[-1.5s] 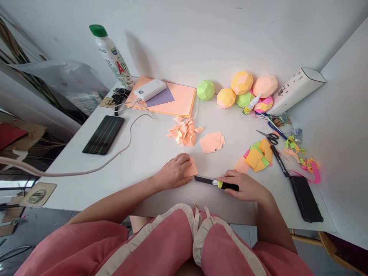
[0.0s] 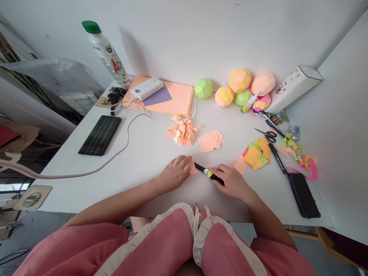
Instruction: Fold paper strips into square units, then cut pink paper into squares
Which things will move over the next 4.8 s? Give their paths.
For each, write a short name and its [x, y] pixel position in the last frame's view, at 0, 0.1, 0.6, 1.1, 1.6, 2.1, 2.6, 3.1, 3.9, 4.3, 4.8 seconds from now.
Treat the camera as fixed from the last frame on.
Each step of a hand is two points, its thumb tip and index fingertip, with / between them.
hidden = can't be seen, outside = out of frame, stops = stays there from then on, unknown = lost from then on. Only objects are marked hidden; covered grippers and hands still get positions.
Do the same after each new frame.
black utility knife with yellow-green band: [209, 174] [210, 174] [208, 172] [208, 170] [209, 168] [209, 176] [207, 175] [208, 176] [216, 180] stops
left hand: [188, 170]/[188, 171] [188, 170]/[187, 171] [188, 169]/[187, 170] [188, 170]/[187, 171] [188, 169]/[187, 171] [193, 174]/[189, 167] [196, 149]/[199, 151] [192, 156]/[198, 155] [190, 164]/[194, 165] [190, 181]/[196, 164] [191, 180]/[194, 166]
right hand: [215, 179]/[208, 169] [215, 179]/[209, 169] [214, 178]/[208, 167] [214, 177]/[208, 165] [214, 175]/[209, 163] [215, 181]/[206, 170] [215, 182]/[206, 171] [216, 183]/[207, 172] [225, 186]/[213, 176] stops

